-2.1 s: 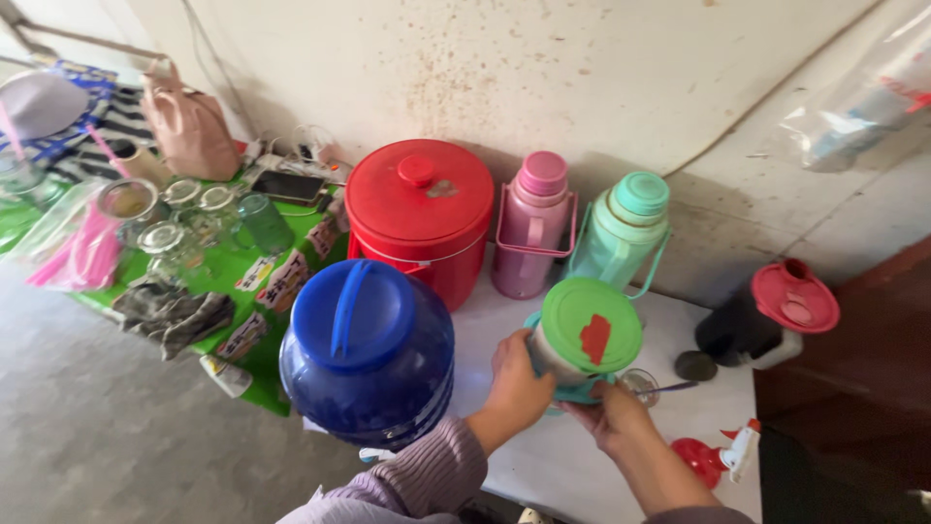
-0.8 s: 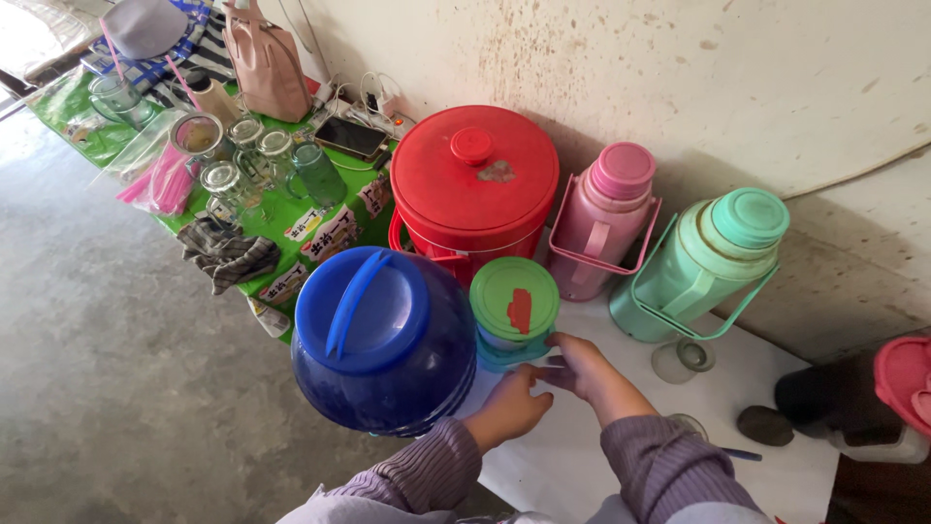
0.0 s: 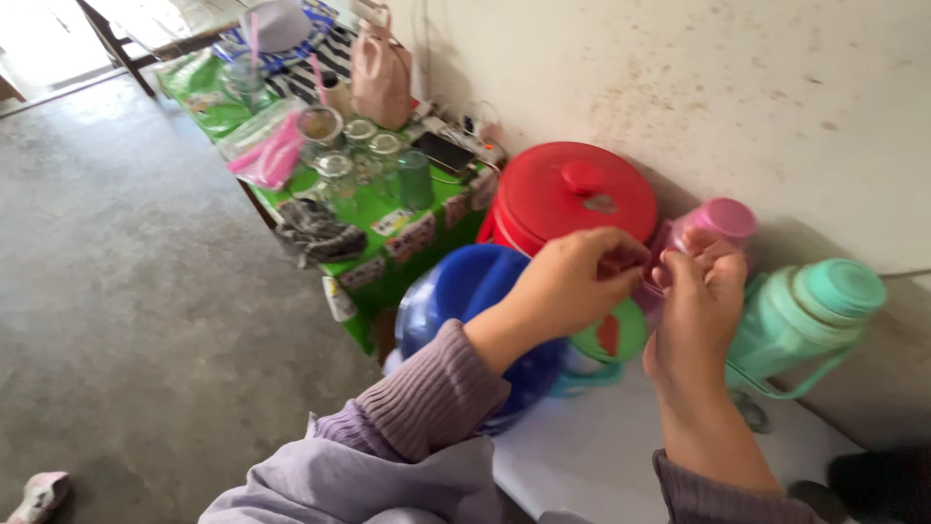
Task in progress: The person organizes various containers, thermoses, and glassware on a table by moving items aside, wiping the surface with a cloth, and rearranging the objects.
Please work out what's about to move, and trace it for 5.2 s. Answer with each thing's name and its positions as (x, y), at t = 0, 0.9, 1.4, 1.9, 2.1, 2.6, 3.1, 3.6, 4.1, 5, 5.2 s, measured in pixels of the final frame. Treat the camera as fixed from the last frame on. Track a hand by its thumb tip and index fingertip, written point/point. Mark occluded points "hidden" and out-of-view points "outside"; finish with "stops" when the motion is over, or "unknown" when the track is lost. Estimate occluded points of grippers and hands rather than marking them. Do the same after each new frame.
clear glass mug: (383, 157) (383, 157) (383, 157) (383, 157) (391, 150) (411, 51) (668, 177) (674, 411) (662, 391) (638, 346) (636, 340)
dark green glass mug: (413, 180) (413, 180) (413, 180) (413, 180) (437, 170) (495, 105) (782, 284) (714, 471) (692, 459) (668, 372) (663, 361)
left hand: (641, 276)/(644, 257) (371, 227)/(374, 216) (390, 183)/(387, 180) (401, 184)/(402, 190) (398, 176)/(404, 183) (413, 102)/(419, 107) (636, 248)/(638, 258) (649, 441)/(655, 450) (642, 427)/(646, 425) (628, 378)/(625, 377) (631, 376)/(629, 375)
right hand: (673, 254)/(691, 242) (375, 215)/(380, 212) (404, 190)/(402, 195) (412, 188)/(404, 193) (423, 181)/(414, 189) (466, 125)/(452, 132) (728, 310)/(691, 315) (703, 496)/(679, 497) (682, 487)/(667, 487) (672, 397)/(660, 403) (663, 383)/(652, 388)

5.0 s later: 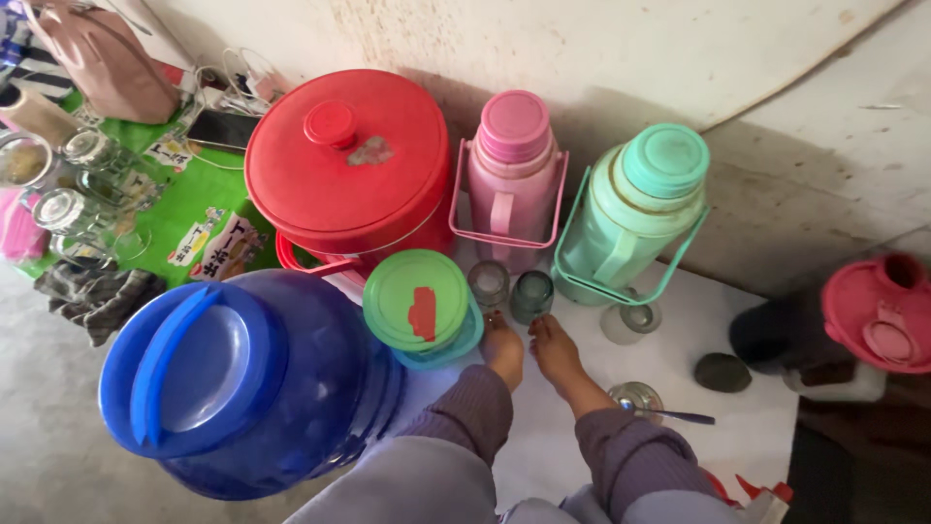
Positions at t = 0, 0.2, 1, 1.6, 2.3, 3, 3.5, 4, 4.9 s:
dark green glass mug: (531, 295) (526, 285) (521, 277) stops
small clear glass cup: (631, 320) (631, 320) (636, 317) (599, 315) (565, 303) (558, 293) stops
left hand: (499, 315)/(500, 313) (500, 312)/(502, 309) (543, 321)/(542, 322) (542, 330)/(544, 337) (530, 345)/(532, 336) (498, 360)/(506, 351) (20, 433)/(45, 401) outside (45, 245)/(50, 230)
right hand: (537, 323)/(530, 332) (527, 311)/(522, 317) (578, 283)/(632, 265) (583, 340)/(592, 303) (556, 319)/(568, 286) (515, 340)/(547, 315) (96, 383)/(108, 349) outside (64, 245)/(79, 247)

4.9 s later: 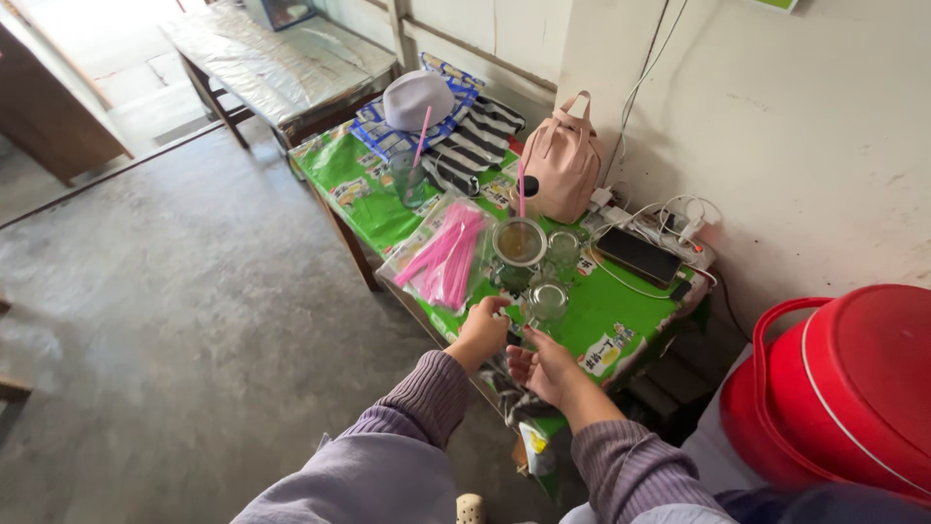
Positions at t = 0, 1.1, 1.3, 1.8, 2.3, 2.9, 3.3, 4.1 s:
clear glass mug: (561, 253) (584, 253) (680, 261) outside outside outside outside outside
clear glass mug: (545, 306) (669, 313) (769, 318) outside outside outside outside outside
left hand: (504, 319)/(503, 303) (580, 283)/(584, 283) (666, 300)/(667, 301) outside outside outside outside outside
right hand: (529, 329)/(523, 328) (656, 340)/(633, 351) (752, 350)/(718, 353) outside outside outside outside outside

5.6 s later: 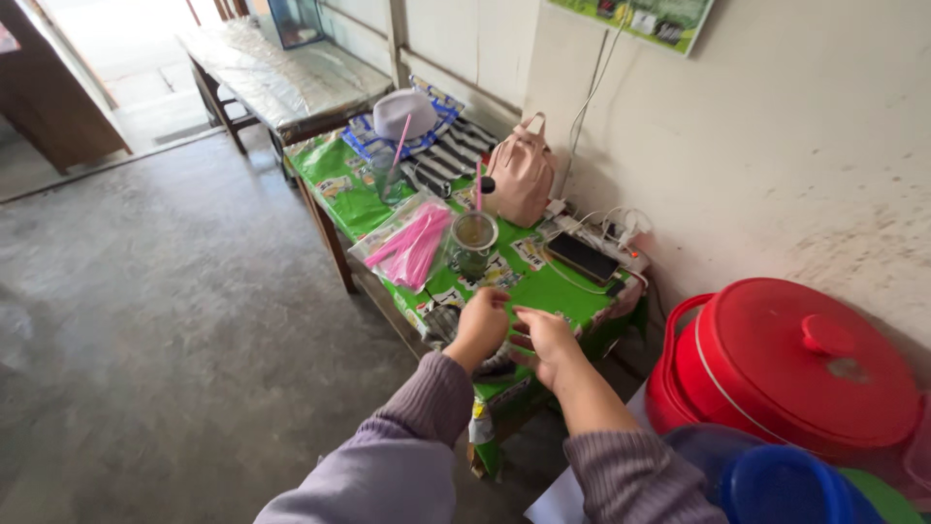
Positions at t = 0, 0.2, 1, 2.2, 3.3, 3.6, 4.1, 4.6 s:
glass mug with strainer and pink straw: (473, 240) (473, 240) (485, 251) outside outside outside outside outside
plastic bottle with black cap: (484, 196) (484, 196) (484, 196) outside outside outside outside outside
left hand: (501, 310)/(507, 302) (470, 296)/(473, 287) (462, 230)/(463, 212) outside outside outside outside outside
right hand: (520, 316)/(513, 308) (497, 300)/(489, 297) (472, 273)/(463, 282) outside outside outside outside outside

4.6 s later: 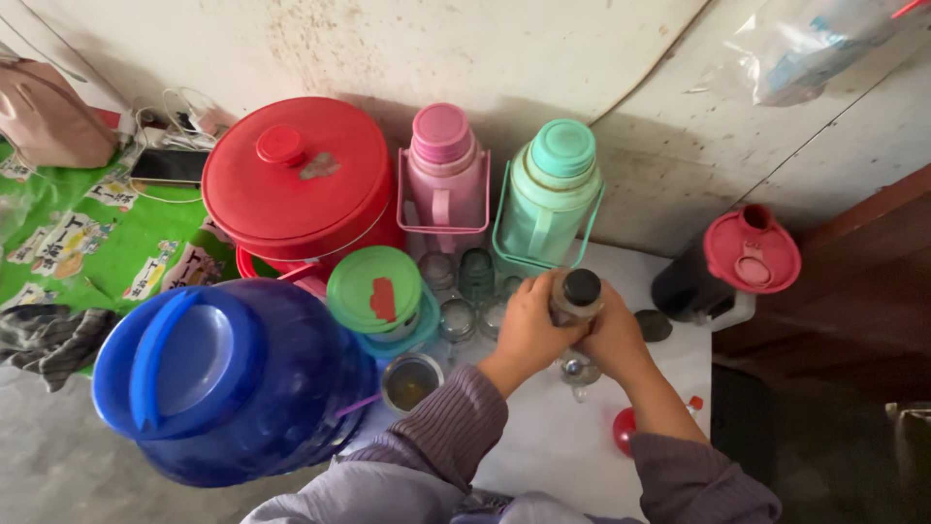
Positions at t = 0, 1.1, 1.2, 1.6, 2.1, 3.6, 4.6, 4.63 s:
plastic bottle with black cap: (576, 303) (654, 264) (657, 267) (640, 249) stops
left hand: (586, 327)/(559, 275) (595, 335)/(592, 311) (592, 333)/(586, 310) (484, 286)/(480, 254) outside outside outside outside
right hand: (557, 335)/(565, 298) (640, 267)/(645, 275) (640, 272)/(644, 272) (528, 243)/(549, 222) outside (8, 245)/(39, 249) outside outside

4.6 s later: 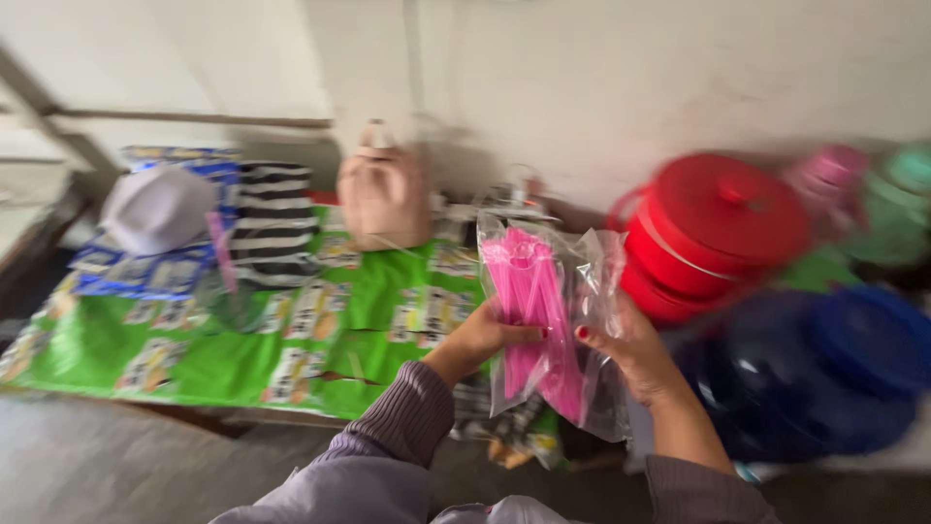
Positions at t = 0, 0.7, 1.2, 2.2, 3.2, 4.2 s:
clear bag of pink straws: (545, 323) outside outside outside outside outside
left hand: (540, 336)/(546, 317) outside outside outside outside outside
right hand: (579, 334)/(584, 290) outside outside outside outside outside

